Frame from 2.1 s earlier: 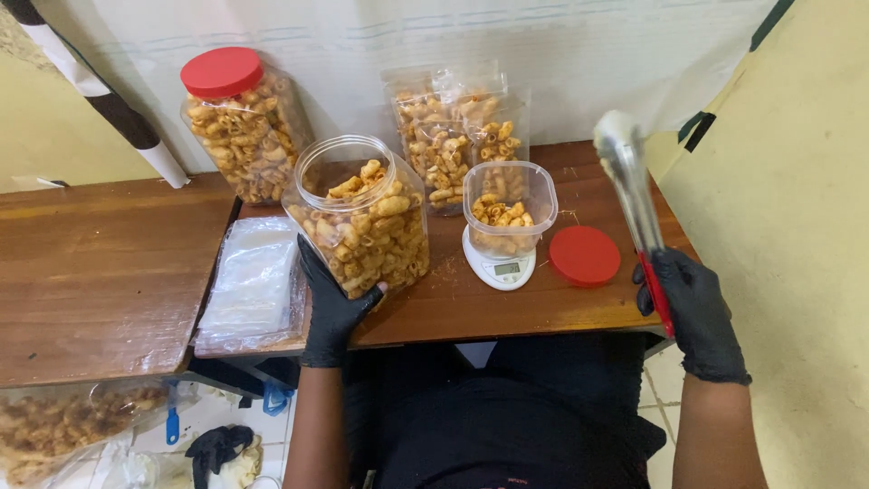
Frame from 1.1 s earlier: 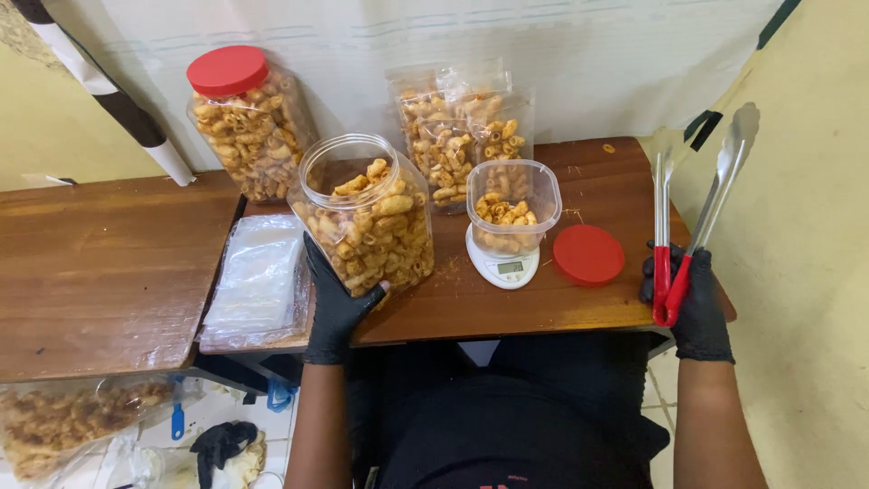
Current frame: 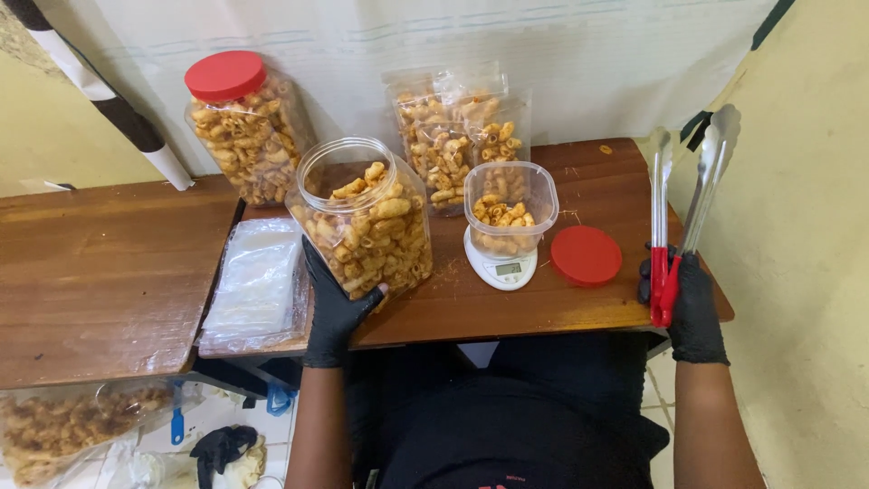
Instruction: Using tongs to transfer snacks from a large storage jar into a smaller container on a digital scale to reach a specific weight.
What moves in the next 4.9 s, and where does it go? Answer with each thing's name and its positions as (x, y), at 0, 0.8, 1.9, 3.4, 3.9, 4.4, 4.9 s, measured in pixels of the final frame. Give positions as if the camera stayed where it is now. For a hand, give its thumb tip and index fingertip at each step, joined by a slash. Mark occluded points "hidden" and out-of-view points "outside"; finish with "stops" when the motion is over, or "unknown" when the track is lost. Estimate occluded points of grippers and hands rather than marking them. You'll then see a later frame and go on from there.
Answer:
open clear snack jar: (361, 223) (362, 222) (384, 232) stops
metal tongs with red handles: (679, 224) (675, 224) (664, 233) (552, 261) (557, 261) (547, 232) (455, 230)
left hand: (386, 283)/(309, 231) (386, 282)/(315, 228) (397, 291)/(311, 233) (399, 296)/(310, 239) (400, 294)/(313, 236) (398, 295)/(311, 238) (399, 296)/(331, 240)
right hand: (681, 248)/(648, 248) (672, 251)/(649, 249) (678, 312)/(642, 283) (594, 362)/(564, 315) (633, 348)/(643, 285) (623, 272)/(625, 208) (535, 203)/(558, 234)

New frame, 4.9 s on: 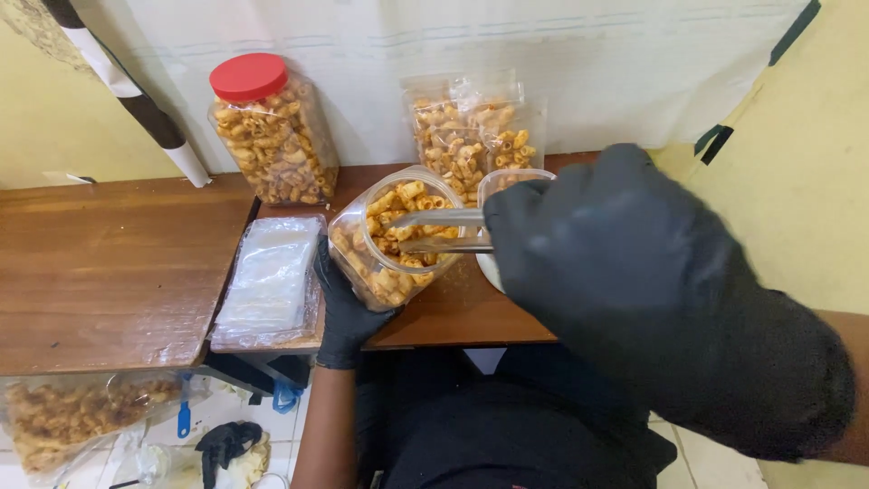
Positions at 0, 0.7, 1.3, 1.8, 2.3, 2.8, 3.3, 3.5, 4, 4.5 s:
open clear snack jar: (398, 238) (368, 218) stops
metal tongs with red handles: (468, 231) (608, 168) (614, 220) (613, 266) (614, 279) (613, 287) (620, 290) (624, 290) (623, 289) (615, 290)
left hand: (407, 297)/(342, 239) (392, 283)/(306, 237) (291, 320)/(304, 337) (333, 377)/(313, 370) (341, 375)/(324, 363) (350, 409)/(324, 394) (355, 411)/(321, 381) (354, 411)/(318, 382) (350, 411)/(314, 375) (347, 370)/(331, 328)
right hand: (548, 207)/(570, 238) (688, 202)/(678, 145) (665, 258)/(675, 213) (670, 325)/(675, 274) (668, 344)/(671, 291) (663, 349)/(669, 302) (671, 358)/(678, 303) (674, 356)/(680, 305) (670, 358)/(677, 309) (666, 366)/(669, 309)

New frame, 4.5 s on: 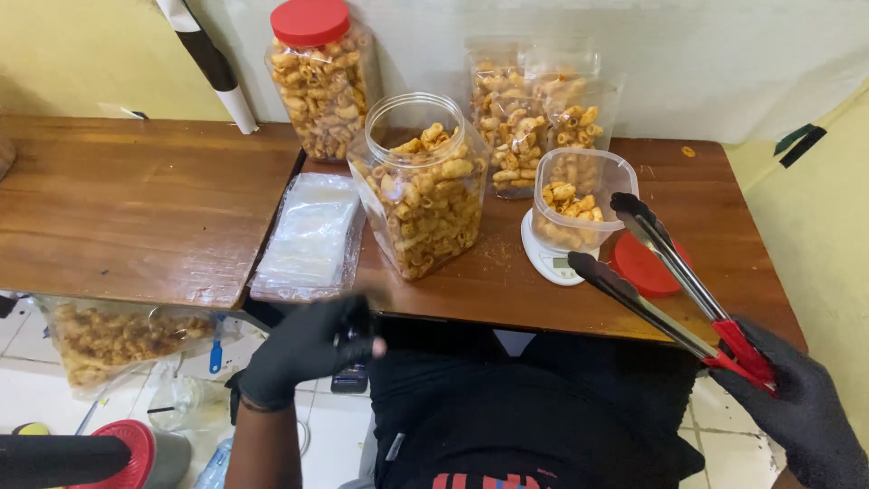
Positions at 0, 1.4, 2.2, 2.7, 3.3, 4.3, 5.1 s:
open clear snack jar: (420, 187) (448, 254) (451, 262) (449, 251) stops
metal tongs with red handles: (671, 295) (635, 304) (554, 277) (688, 291) (694, 253) (613, 342) (651, 299)
single curved macaroni snack piece: hidden hidden hidden hidden hidden (531, 303) (562, 256)
left hand: (388, 342)/(372, 297) (443, 307)/(384, 222) (439, 304)/(387, 232) (441, 298)/(383, 224) (453, 302)/(409, 232) (457, 306)/(422, 229) (439, 299)/(387, 233)
right hand: (717, 383)/(730, 323) (716, 369)/(713, 288) (658, 308)/(648, 279) (805, 353)/(813, 311) (740, 320)/(762, 274) (666, 387)/(668, 346) (714, 362)/(716, 321)

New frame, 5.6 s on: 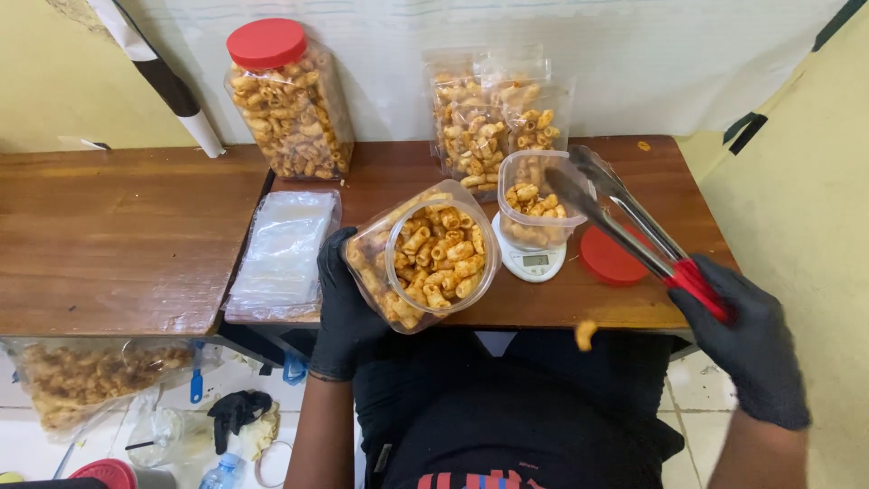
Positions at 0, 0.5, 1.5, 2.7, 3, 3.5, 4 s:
open clear snack jar: (421, 254) (420, 249) (409, 238) (386, 203) (393, 201) stops
metal tongs with red handles: (635, 232) (594, 279) (527, 354) (663, 356) (610, 235) (642, 221) (683, 257)
single curved macaroni snack piece: (585, 334) (569, 352) (490, 344) (542, 299) hidden hidden hidden
left hand: (415, 302)/(359, 240) (429, 303)/(361, 231) (417, 288)/(347, 222) (405, 264)/(322, 202) (382, 264)/(299, 213) (312, 363)/(311, 366) (356, 385)/(331, 369)

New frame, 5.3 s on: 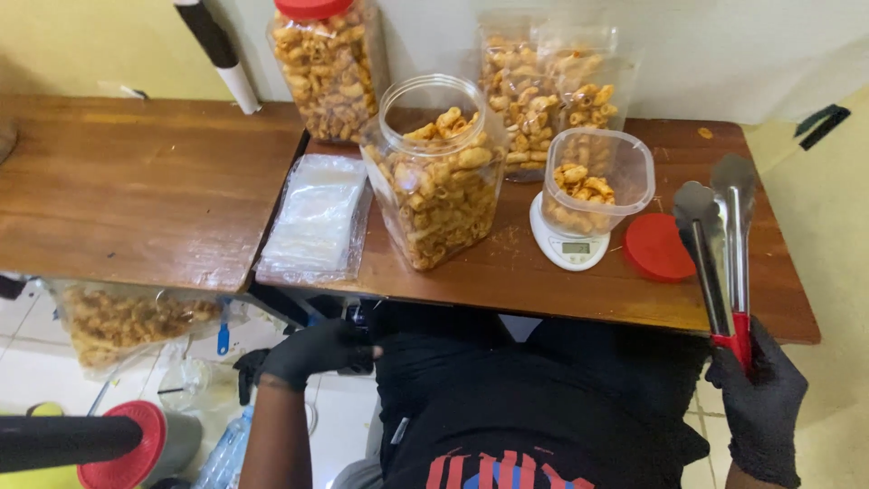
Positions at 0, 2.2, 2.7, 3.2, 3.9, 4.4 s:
open clear snack jar: (434, 174) (465, 229) (455, 224) (451, 211) stops
metal tongs with red handles: (722, 266) hidden (605, 197) (734, 139) (697, 191) (684, 198)
left hand: (377, 353)/(367, 357) (463, 289)/(397, 207) (455, 270)/(405, 209) (455, 266)/(395, 192) (464, 265)/(404, 186) (459, 265)/(396, 187)

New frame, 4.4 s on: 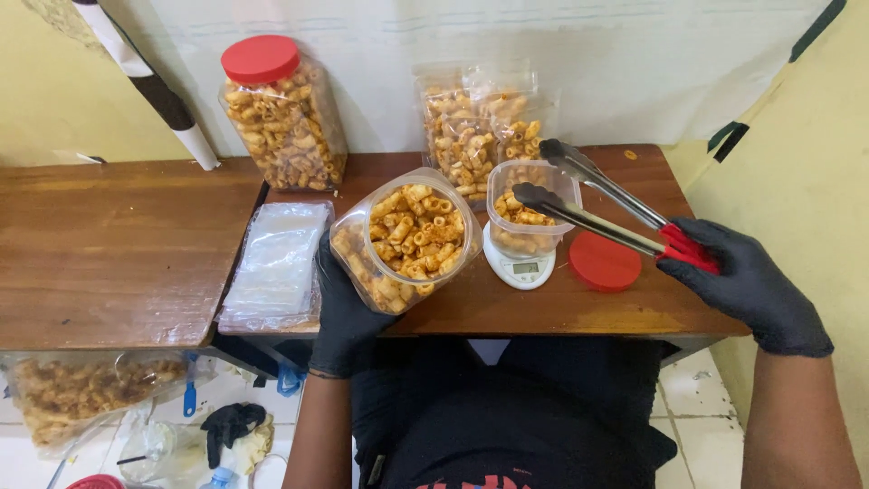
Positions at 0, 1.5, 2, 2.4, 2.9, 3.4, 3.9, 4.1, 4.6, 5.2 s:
open clear snack jar: (406, 240) (408, 247) (403, 242) (407, 245) (414, 247) (419, 244) (416, 243) (428, 259) (438, 272) (423, 254)
metal tongs with red handles: (618, 211) (623, 193) (645, 200) (580, 260) (492, 264) (491, 251) (541, 267) (568, 265) (556, 265) (609, 255)
left hand: (421, 290)/(356, 223) (429, 295)/(365, 228) (434, 293)/(364, 223) (425, 299)/(353, 234) (422, 299)/(355, 244) (427, 298)/(355, 248) (424, 295)/(358, 249) (432, 304)/(370, 259) (434, 314)/(374, 258) (429, 304)/(362, 249)
right hand: (665, 268)/(669, 224) (705, 232)/(711, 172) (699, 255)/(710, 210) (664, 320)/(667, 236) (522, 312)/(561, 293) (525, 291)/(564, 290) (608, 320)/(619, 277) (650, 312)/(652, 256) (657, 279)/(694, 276) (703, 273)/(688, 210)

